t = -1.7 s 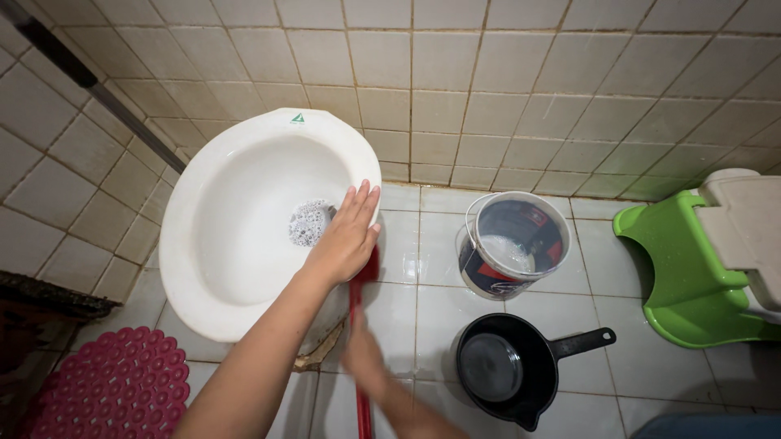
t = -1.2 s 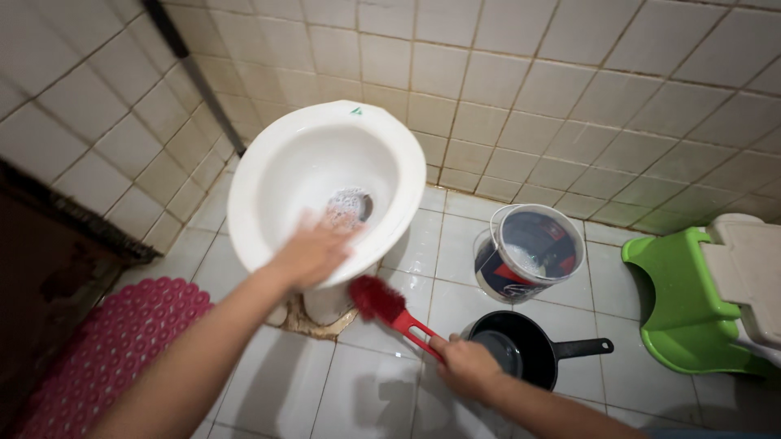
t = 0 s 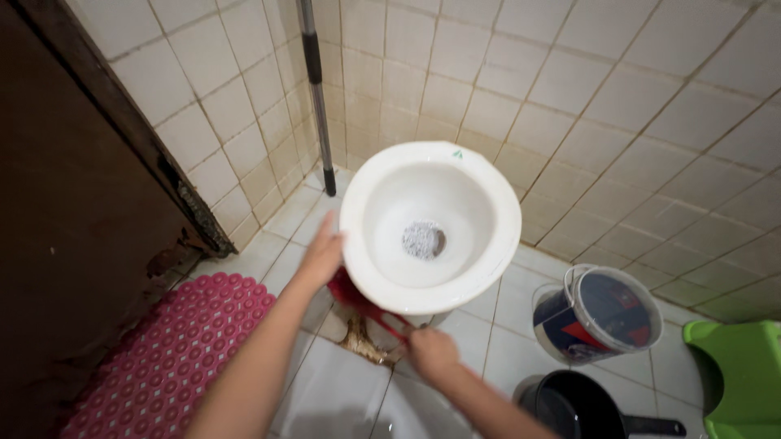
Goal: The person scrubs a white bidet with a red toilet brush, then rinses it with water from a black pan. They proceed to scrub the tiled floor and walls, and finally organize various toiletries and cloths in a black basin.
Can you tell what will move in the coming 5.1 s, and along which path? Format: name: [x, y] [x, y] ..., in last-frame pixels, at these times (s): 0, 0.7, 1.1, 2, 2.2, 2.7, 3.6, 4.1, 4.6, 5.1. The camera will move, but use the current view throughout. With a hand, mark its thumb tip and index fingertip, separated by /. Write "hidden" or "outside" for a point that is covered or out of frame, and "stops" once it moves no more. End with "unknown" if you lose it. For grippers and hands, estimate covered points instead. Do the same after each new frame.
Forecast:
red toilet brush: [388, 323] [324, 328] [357, 300] [356, 299] [354, 269] [336, 303] [483, 212] [531, 242] [505, 271] [485, 284]
left hand: [341, 233]/[332, 212] [336, 300]/[341, 309] [361, 314]/[361, 322] [375, 285]/[374, 285] [373, 248]/[377, 248] [368, 255]/[373, 252] [435, 205]/[428, 172] [500, 228]/[484, 190] [506, 223]/[488, 187] [492, 240]/[500, 207]
right hand: [410, 346]/[410, 339] [354, 270]/[351, 254] [341, 256]/[346, 237] [343, 268]/[350, 239] [342, 271]/[351, 241] [338, 269]/[347, 239] [469, 231]/[483, 213] [534, 262]/[527, 256] [478, 244]/[477, 255] [484, 287]/[478, 284]

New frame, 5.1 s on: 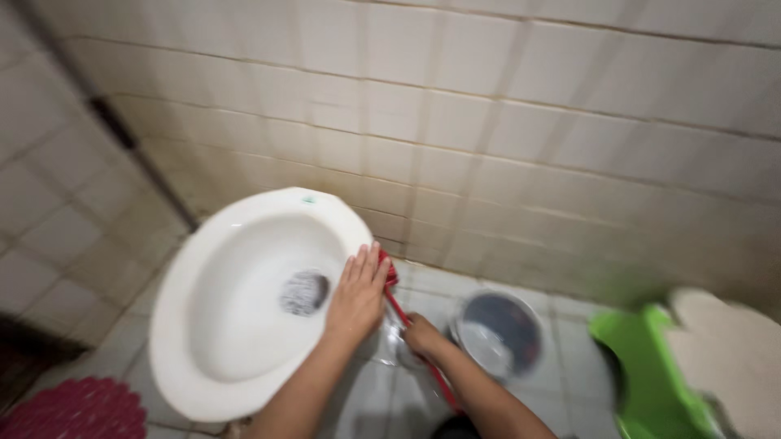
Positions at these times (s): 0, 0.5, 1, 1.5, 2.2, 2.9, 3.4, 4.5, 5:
red toilet brush: [409, 324] [424, 337] [389, 305] [615, 362] outside [411, 408] [209, 116] outside outside
black water dipper pan: [454, 428] [454, 428] [448, 399] outside outside outside outside outside outside
left hand: [382, 293]/[383, 255] [421, 348]/[428, 328] [398, 304]/[397, 307] [678, 373]/[656, 384] outside [432, 399]/[407, 410] [239, 120]/[237, 132] outside outside
right hand: [407, 329]/[402, 325] [466, 317]/[446, 331] [486, 405]/[504, 417] outside outside unknown

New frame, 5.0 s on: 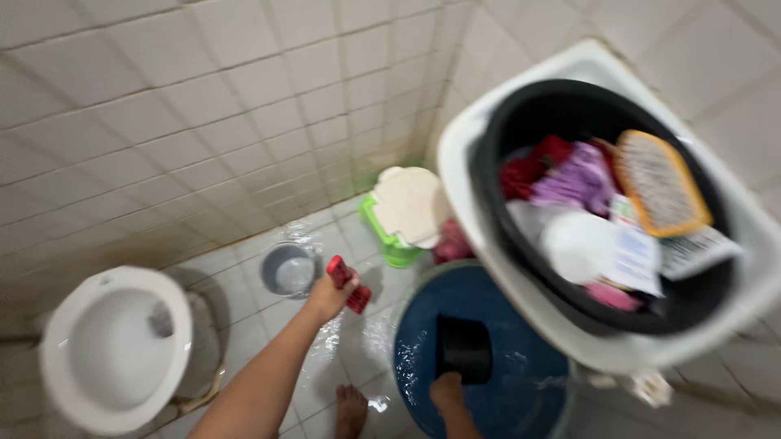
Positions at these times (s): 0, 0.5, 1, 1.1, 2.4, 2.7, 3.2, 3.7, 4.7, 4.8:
red toilet brush: [347, 283] [287, 303] [130, 286] [68, 286] [246, 259] [326, 270] [313, 294] [33, 361] outside outside
black water dipper pan: [463, 349] [435, 337] [158, 302] [19, 279] [397, 274] [478, 337] [434, 333] [300, 335] outside outside
left hand: [356, 279]/[354, 276] [292, 295]/[293, 299] [140, 270]/[148, 278] [76, 277]/[85, 279] [255, 252]/[255, 252] [334, 266]/[332, 264] [323, 284]/[325, 286] [47, 345]/[62, 347] outside outside
right hand: [443, 375]/[450, 375] [428, 376]/[432, 377] [198, 393]/[207, 382] [70, 379]/[86, 345] [367, 342]/[389, 327] [443, 369]/[459, 365] [427, 354]/[427, 364] unknown

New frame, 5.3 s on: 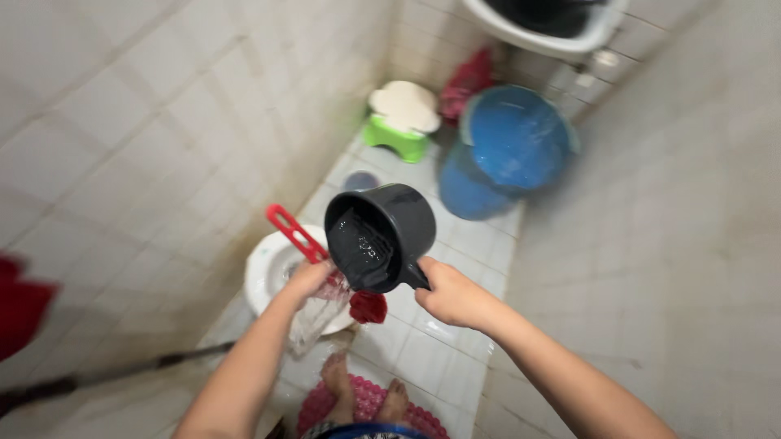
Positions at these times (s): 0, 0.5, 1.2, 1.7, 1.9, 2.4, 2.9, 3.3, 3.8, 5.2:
red toilet brush: [327, 266] [474, 325] [494, 234] [496, 82] [486, 71] [464, 81] [467, 71] [466, 73] [459, 87] [463, 91]
black water dipper pan: [379, 237] [561, 323] [563, 164] [544, 122] [533, 116] [505, 118] [505, 119] [507, 118] [496, 127] [484, 151]
small plastic pail with dark label: [360, 183] [360, 183] [360, 183] [360, 183] [360, 183] hidden hidden hidden hidden [411, 87]
left hand: [335, 260]/[338, 267] [476, 318]/[473, 323] [494, 238]/[488, 237] [492, 95]/[480, 103] [484, 82]/[468, 87] [462, 81]/[456, 80] [474, 47]/[467, 49] [476, 43]/[469, 50] [467, 67]/[460, 67] [407, 109]/[411, 104]
right hand: [418, 292]/[416, 280] [573, 399]/[579, 389] [567, 257]/[573, 244] [531, 162]/[533, 156] [522, 146]/[527, 141] [503, 136]/[509, 135] [490, 144]/[501, 138] [491, 140]/[501, 138] [487, 154]/[499, 148] [482, 172]/[485, 177]

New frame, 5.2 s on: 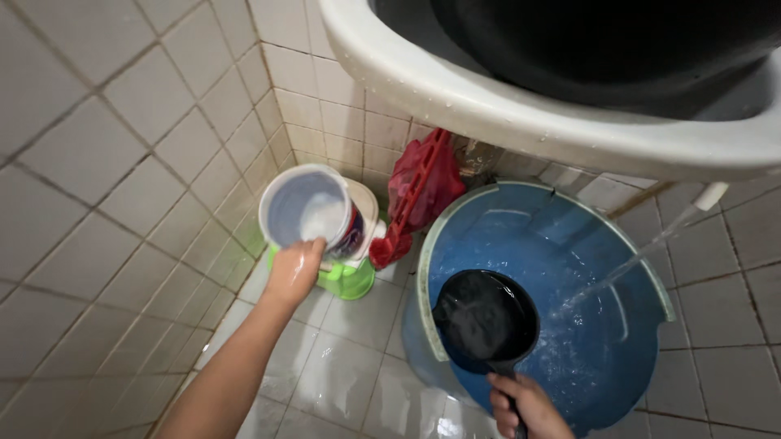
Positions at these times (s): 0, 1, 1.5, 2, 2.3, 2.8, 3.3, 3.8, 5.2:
black water dipper pan: [486, 320] [544, 272] [531, 332] outside outside hidden hidden hidden [620, 339]
small plastic pail with dark label: [312, 213] [335, 212] stops
left hand: [311, 261]/[317, 249] [395, 300]/[391, 298] [355, 384]/[352, 376] outside outside outside outside outside outside
right hand: [492, 374]/[503, 390] [547, 362]/[547, 362] [525, 368]/[534, 381] outside unknown

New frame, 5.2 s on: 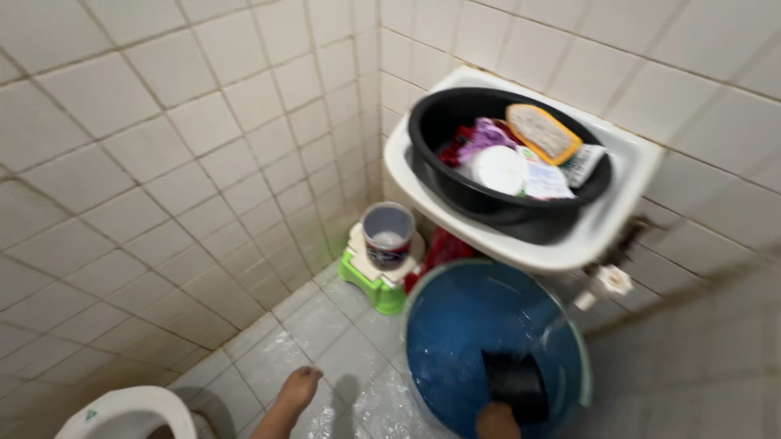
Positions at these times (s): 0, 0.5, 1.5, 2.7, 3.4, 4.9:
black water dipper pan: [515, 385] [459, 375] [266, 85] [302, 32] [721, 426] [666, 219]
left hand: [320, 367]/[319, 368] [325, 327]/[328, 330] [236, 46]/[246, 52] [296, 147]/[302, 156] [415, 302]/[423, 304] [365, 253]/[369, 260]
right hand: [486, 402]/[494, 407] [463, 397]/[468, 407] [287, 144]/[291, 157] [319, 113]/[316, 138] [738, 426]/outside [633, 272]/[618, 278]

